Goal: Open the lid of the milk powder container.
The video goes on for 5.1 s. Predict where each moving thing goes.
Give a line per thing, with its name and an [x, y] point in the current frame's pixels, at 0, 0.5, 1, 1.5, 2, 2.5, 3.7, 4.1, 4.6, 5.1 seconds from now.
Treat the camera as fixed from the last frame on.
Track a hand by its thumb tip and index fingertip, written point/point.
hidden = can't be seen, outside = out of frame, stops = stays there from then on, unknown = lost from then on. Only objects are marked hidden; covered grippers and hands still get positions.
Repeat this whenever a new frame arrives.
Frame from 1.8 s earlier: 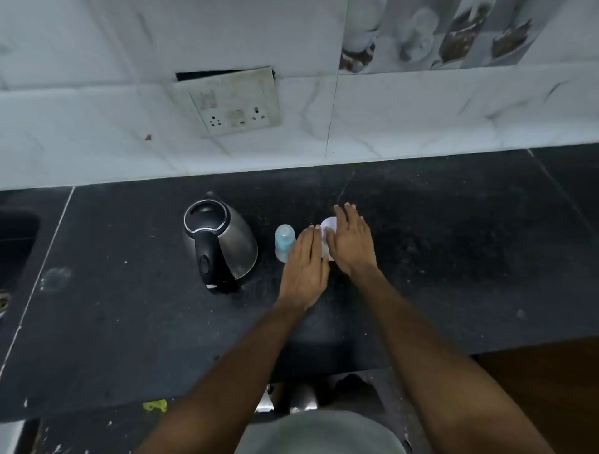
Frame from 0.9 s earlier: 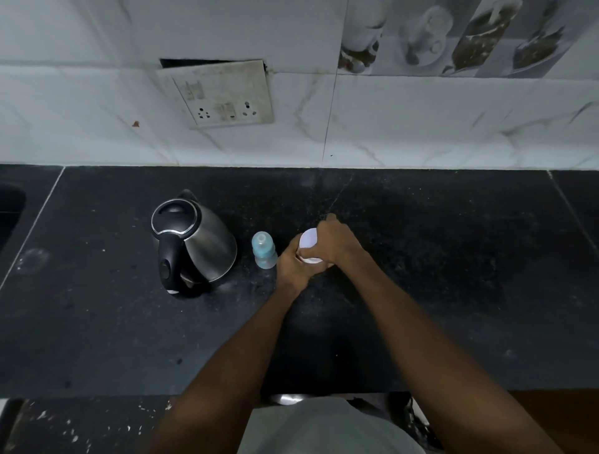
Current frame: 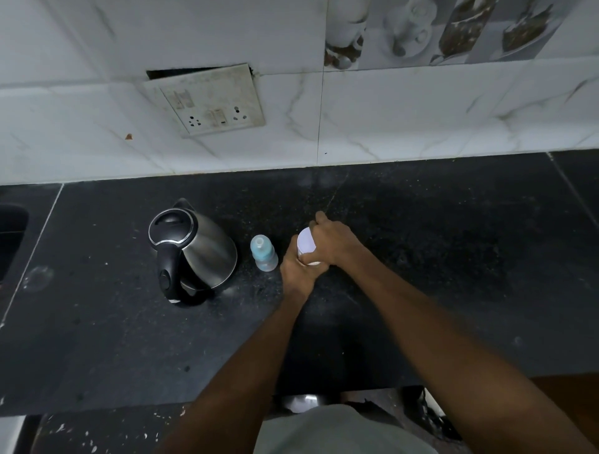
lavender jar lid: [309, 240] [307, 229] [316, 229] [315, 227] [309, 241] [309, 245] [310, 246] [310, 248] [307, 250] [343, 238]
white milk powder jar: [309, 257] [307, 249] [322, 257] [317, 247] [314, 258] [313, 261] [312, 262] [312, 262] [311, 261] [312, 251]
left hand: [331, 264]/[311, 238] [335, 245]/[308, 229] [346, 261]/[321, 238] [341, 258]/[314, 231] [338, 267]/[306, 241] [332, 273]/[305, 242] [324, 275]/[305, 247] [325, 275]/[306, 245] [326, 277]/[305, 250] [329, 275]/[293, 244]
right hand: [301, 257]/[314, 226] [296, 237]/[314, 217] [301, 236]/[319, 226] [300, 233]/[322, 209] [300, 255]/[301, 215] [309, 266]/[300, 225] [296, 238]/[317, 221] [297, 237]/[307, 223] [315, 261]/[298, 244] [336, 254]/[344, 224]

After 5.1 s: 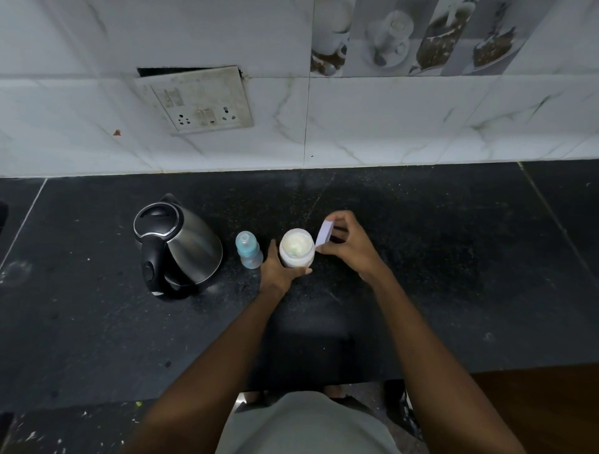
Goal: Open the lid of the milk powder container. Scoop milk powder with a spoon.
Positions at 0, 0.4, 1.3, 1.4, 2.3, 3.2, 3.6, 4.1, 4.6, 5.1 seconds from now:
lavender jar lid: [325, 234] [343, 251] [336, 259] [330, 262] stops
left hand: [312, 272]/[278, 241] [304, 279]/[280, 259] [276, 280]/[273, 272] [271, 274]/[269, 270] [272, 272]/[271, 267] [308, 266]/[282, 230] [307, 261]/[294, 238] stops
right hand: [318, 250]/[327, 221] [332, 265]/[344, 231] [338, 258]/[343, 224] [338, 241]/[337, 217] [292, 250]/[298, 255] [300, 250]/[291, 246] [298, 248]/[296, 250] [295, 248]/[297, 250] [301, 242]/[301, 239] [299, 237]/[302, 237]

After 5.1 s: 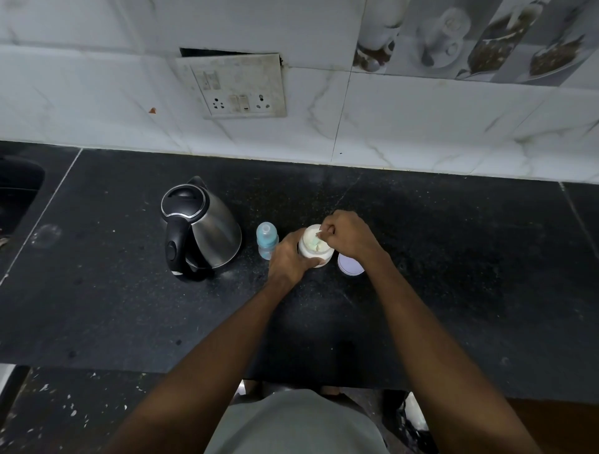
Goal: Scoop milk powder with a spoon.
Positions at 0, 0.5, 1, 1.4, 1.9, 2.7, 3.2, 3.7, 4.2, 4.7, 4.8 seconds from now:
pale green measuring scoop: [317, 242] [317, 241] [317, 240] [319, 237] [329, 232] [319, 239] [317, 243] [325, 236] [324, 242] [319, 240] [319, 240]
left hand: [324, 263]/[312, 232] [321, 263]/[313, 234] [324, 262]/[314, 231] [322, 263]/[312, 231] [324, 263]/[310, 231] [324, 260]/[314, 232] [328, 260]/[314, 232] [325, 263]/[311, 235] [305, 276]/[292, 265] [273, 269]/[270, 271] [268, 266]/[263, 261]
right hand: [321, 235]/[324, 235] [318, 237]/[318, 239] [320, 240]/[323, 240] [323, 228]/[323, 233] [347, 226]/[345, 234] [324, 233]/[323, 238] [319, 244]/[321, 251] [336, 229]/[335, 238] [337, 234]/[335, 248] [344, 227]/[342, 235] [349, 220]/[346, 222]

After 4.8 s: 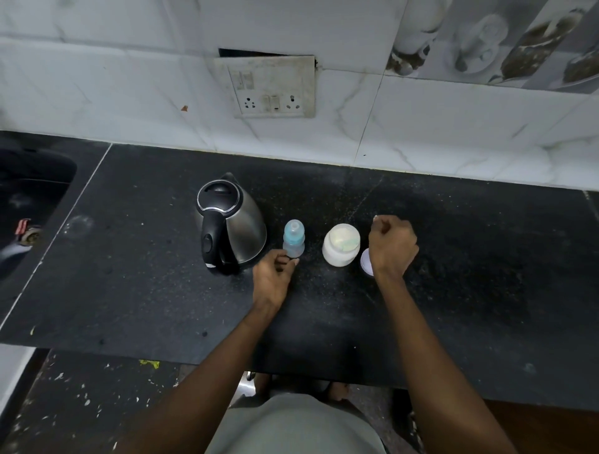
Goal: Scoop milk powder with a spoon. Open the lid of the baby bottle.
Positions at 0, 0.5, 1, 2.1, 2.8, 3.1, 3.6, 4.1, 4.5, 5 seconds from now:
clear baby bottle cap: [294, 228] [294, 228] [291, 229] [285, 218] [291, 227] stops
blue bottle ring with nipple: [294, 236] [294, 236] [290, 236] [291, 243] [290, 251] [290, 251] [289, 252] [283, 249] stops
clear baby bottle body: [294, 249] [291, 247] [288, 248] [288, 252] [286, 260] stops
left hand: [296, 262]/[291, 257] [308, 251]/[275, 223] [307, 249]/[297, 228] [303, 256]/[292, 239] [302, 265]/[289, 247] [299, 269]/[289, 247] [301, 267]/[290, 248] [296, 268]/[293, 260] [296, 271]/[289, 255] [294, 272]/[288, 255]
right hand: [378, 220]/[375, 222] [309, 219]/[303, 220] [278, 236]/[293, 221] [285, 225]/[284, 214] [290, 231]/[293, 216] [296, 241]/[292, 218] [271, 229]/[290, 236] [290, 250]/[295, 246] [285, 265]/[279, 249] [284, 261]/[277, 241]

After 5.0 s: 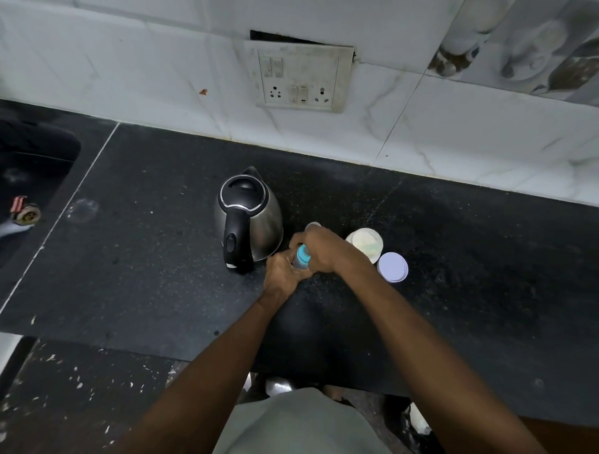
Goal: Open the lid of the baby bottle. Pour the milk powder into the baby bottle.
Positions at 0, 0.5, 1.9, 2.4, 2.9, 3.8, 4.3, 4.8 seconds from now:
clear baby bottle body: [299, 263] [299, 265] [299, 279] [297, 283] [298, 282] [314, 282] stops
left hand: [312, 274]/[306, 257] [313, 277]/[308, 259] [312, 294]/[304, 271] [310, 298]/[300, 272] [309, 298]/[300, 271] [328, 298]/[320, 277] stops
right hand: [306, 264]/[298, 242] [300, 268]/[296, 239] [308, 257]/[304, 235] [296, 260]/[301, 240] [306, 263]/[309, 239] [389, 240]/[385, 238] [379, 246]/[382, 240] [378, 248]/[382, 237]

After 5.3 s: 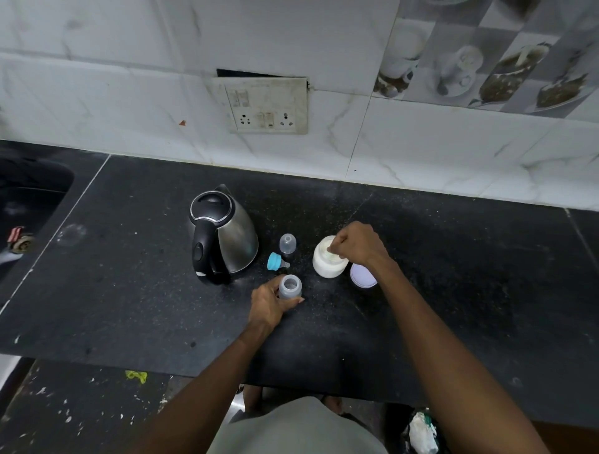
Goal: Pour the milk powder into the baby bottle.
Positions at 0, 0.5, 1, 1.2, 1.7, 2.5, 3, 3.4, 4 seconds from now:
pale green measuring scoop: [329, 251] [343, 251] [327, 245] [302, 266] [298, 280] [297, 282] [296, 285] stops
right hand: [332, 250]/[334, 252] [356, 251]/[357, 254] [343, 247]/[343, 249] [319, 266]/[320, 269] [312, 279]/[312, 283] [312, 281]/[311, 280] [307, 294]/[305, 284] [308, 301]/[305, 290] [310, 302]/[306, 293]

